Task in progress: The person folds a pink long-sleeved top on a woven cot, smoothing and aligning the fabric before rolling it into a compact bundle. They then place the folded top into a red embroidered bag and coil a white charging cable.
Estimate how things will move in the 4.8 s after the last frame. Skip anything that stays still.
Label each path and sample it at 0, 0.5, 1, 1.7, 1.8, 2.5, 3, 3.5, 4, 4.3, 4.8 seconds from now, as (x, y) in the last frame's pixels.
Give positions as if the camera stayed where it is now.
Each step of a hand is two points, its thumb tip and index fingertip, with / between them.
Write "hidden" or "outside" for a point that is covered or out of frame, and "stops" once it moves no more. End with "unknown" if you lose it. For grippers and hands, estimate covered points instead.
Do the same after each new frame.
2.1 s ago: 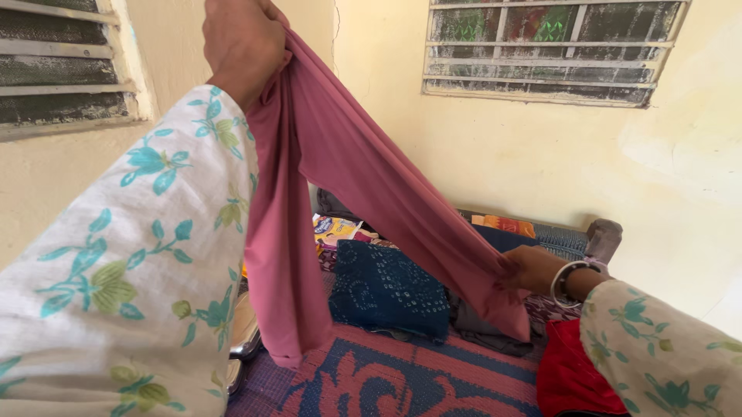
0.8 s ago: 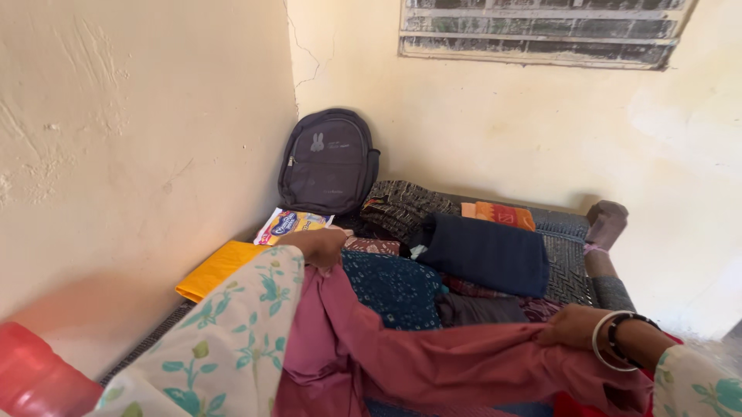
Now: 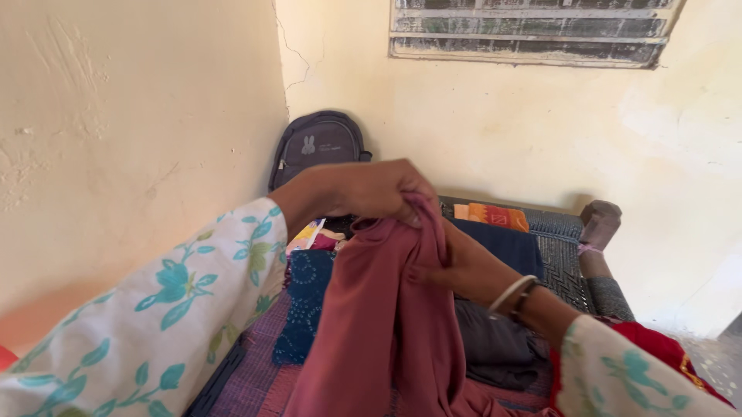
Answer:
pink long-sleeved top: (388, 319) (402, 295) (467, 280) (471, 263) (474, 258) (610, 226) (434, 362) outside outside outside outside
left hand: (415, 225)/(435, 228) (421, 190)/(411, 181) (544, 112)/(507, 111) (565, 135)/(561, 82) (567, 77)/(567, 39) outside (326, 349)/(328, 343) outside outside/(339, 411) outside outside
right hand: (419, 275)/(410, 236) (466, 246)/(470, 247) (520, 119)/(486, 152) (590, 28)/(540, 64) (611, 1)/(552, 36) (680, 45)/outside (434, 392)/(410, 331) outside/(427, 398) outside outside outside

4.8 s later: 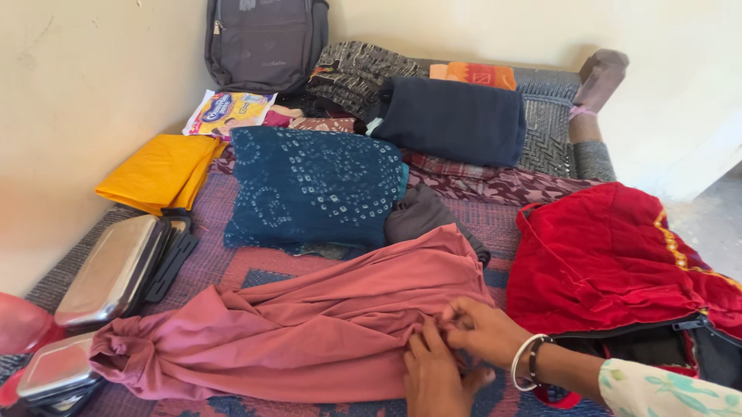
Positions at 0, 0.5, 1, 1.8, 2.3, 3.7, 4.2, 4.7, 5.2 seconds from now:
pink long-sleeved top: (307, 334) (337, 312) (301, 325) (339, 297) (314, 321) (407, 111) (480, 124) (495, 71) (338, 306)
left hand: (478, 371)/(428, 321) (291, 252)/(292, 241) (387, 241)/(394, 228) (159, 352)/(142, 340) (170, 323)/(145, 338) unknown
right hand: (447, 339)/(446, 324) (467, 284)/(479, 257) (468, 272)/(472, 275) (250, 320)/(239, 307) (179, 382)/(183, 324) (505, 53)/(484, 41) (522, 89)/(519, 70) (547, 86)/(551, 69) (355, 365)/(322, 323)

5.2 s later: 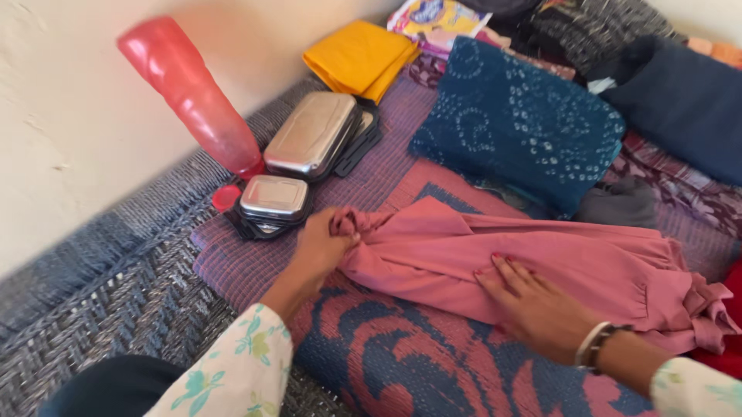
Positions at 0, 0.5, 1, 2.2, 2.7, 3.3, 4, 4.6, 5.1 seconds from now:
pink long-sleeved top: (516, 264) (466, 278) (446, 285) (463, 289) (450, 290) (479, 288) (452, 289) (457, 289) (459, 288)
left hand: (354, 240)/(350, 218) (328, 219)/(326, 184) (548, 309)/(549, 278) (564, 300)/(559, 276) (566, 302)/(559, 281) (565, 302)/(558, 282) (563, 301)/(556, 281) (562, 301)/(555, 281) (652, 374)/(642, 323)
right hand: (506, 325)/(484, 273) (596, 353)/(563, 315) (646, 282)/(655, 266) (652, 290)/(679, 263) (653, 344)/(645, 350) (683, 321)/(690, 310) (639, 383)/(642, 380) (699, 382)/(696, 381) (651, 375)/(670, 367)

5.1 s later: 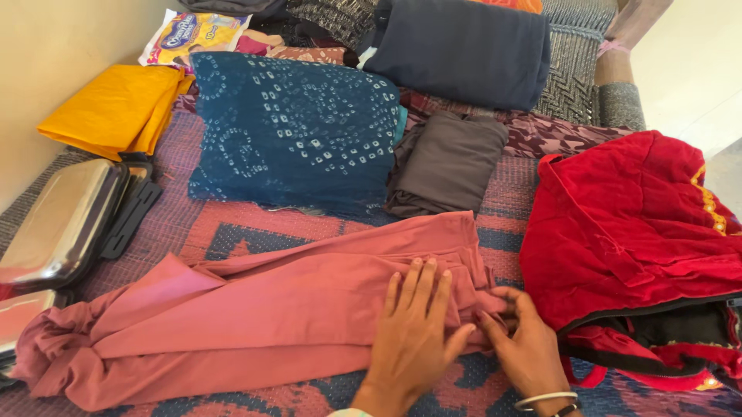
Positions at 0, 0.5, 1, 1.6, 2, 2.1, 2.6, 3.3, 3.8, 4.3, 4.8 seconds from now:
pink long-sleeved top: (267, 315) (263, 319) (269, 315) (270, 317) (266, 315) (264, 313) (264, 314) (264, 313) (265, 312) (293, 312) (305, 311)
left hand: (459, 323)/(440, 275) (415, 280)/(418, 250) (451, 312)/(440, 257) (409, 305)/(393, 269) (406, 302)/(392, 269) (415, 302)/(395, 266) (427, 282)/(419, 255) (340, 259)/(353, 242) (338, 269)/(330, 249) (362, 288)/(345, 255) (182, 312)/(165, 283)
right hand: (480, 313)/(498, 296) (508, 297)/(505, 286) (507, 286)/(494, 247) (487, 300)/(472, 265) (528, 279)/(521, 256) (501, 298)/(499, 261) (507, 264)/(494, 258) (433, 302)/(428, 255) (503, 239)/(489, 239) (475, 288)/(470, 262) (483, 250)/(477, 232)

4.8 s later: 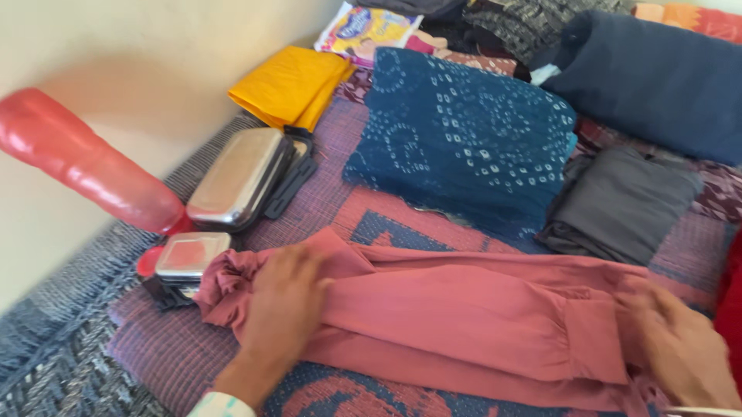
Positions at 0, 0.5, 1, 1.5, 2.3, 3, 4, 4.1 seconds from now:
pink long-sleeved top: (429, 319) (407, 314) (395, 313) (412, 305) (427, 318) (434, 312) (421, 266) (428, 275)
left hand: (330, 286)/(321, 255) (571, 399)/(541, 305) (465, 294)/(461, 281) (333, 273)/(353, 242) (388, 281)/(384, 246) (277, 290)/(291, 254) (272, 189)/(274, 169) (277, 197)/(279, 173)
right hand: (641, 313)/(633, 290) (597, 287)/(604, 280) (586, 338)/(591, 306) (629, 309)/(625, 302) (634, 308)/(612, 302) (605, 327)/(581, 294) (568, 130)/(572, 95) (569, 143)/(575, 107)

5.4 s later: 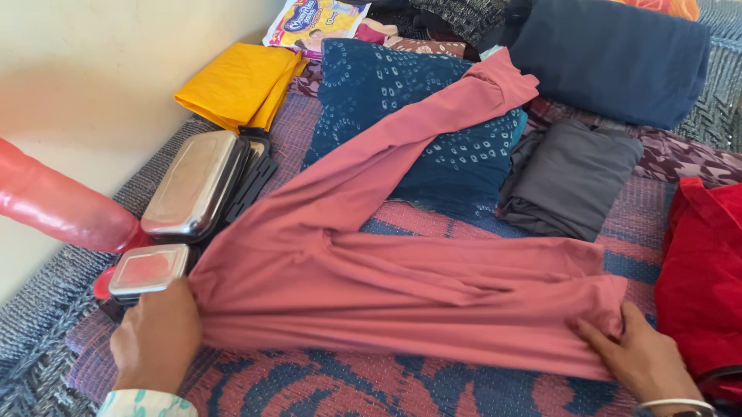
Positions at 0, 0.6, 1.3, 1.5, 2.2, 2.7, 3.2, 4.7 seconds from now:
pink long-sleeved top: (394, 287) (390, 312) (388, 314) (386, 314) (402, 304) (380, 308) (385, 300) (383, 307)
left hand: (189, 295)/(185, 296) (273, 267)/(276, 248) (315, 256)/(317, 247) (309, 254)/(314, 245) (303, 234)/(302, 223) (402, 278)/(386, 246) stops
right hand: (580, 326)/(618, 325) (592, 315)/(600, 281) (619, 319)/(613, 300) (618, 298)/(612, 296) (650, 255)/(662, 241) (576, 359)/(616, 333) (634, 365)/(623, 352) (593, 312)/(599, 284)

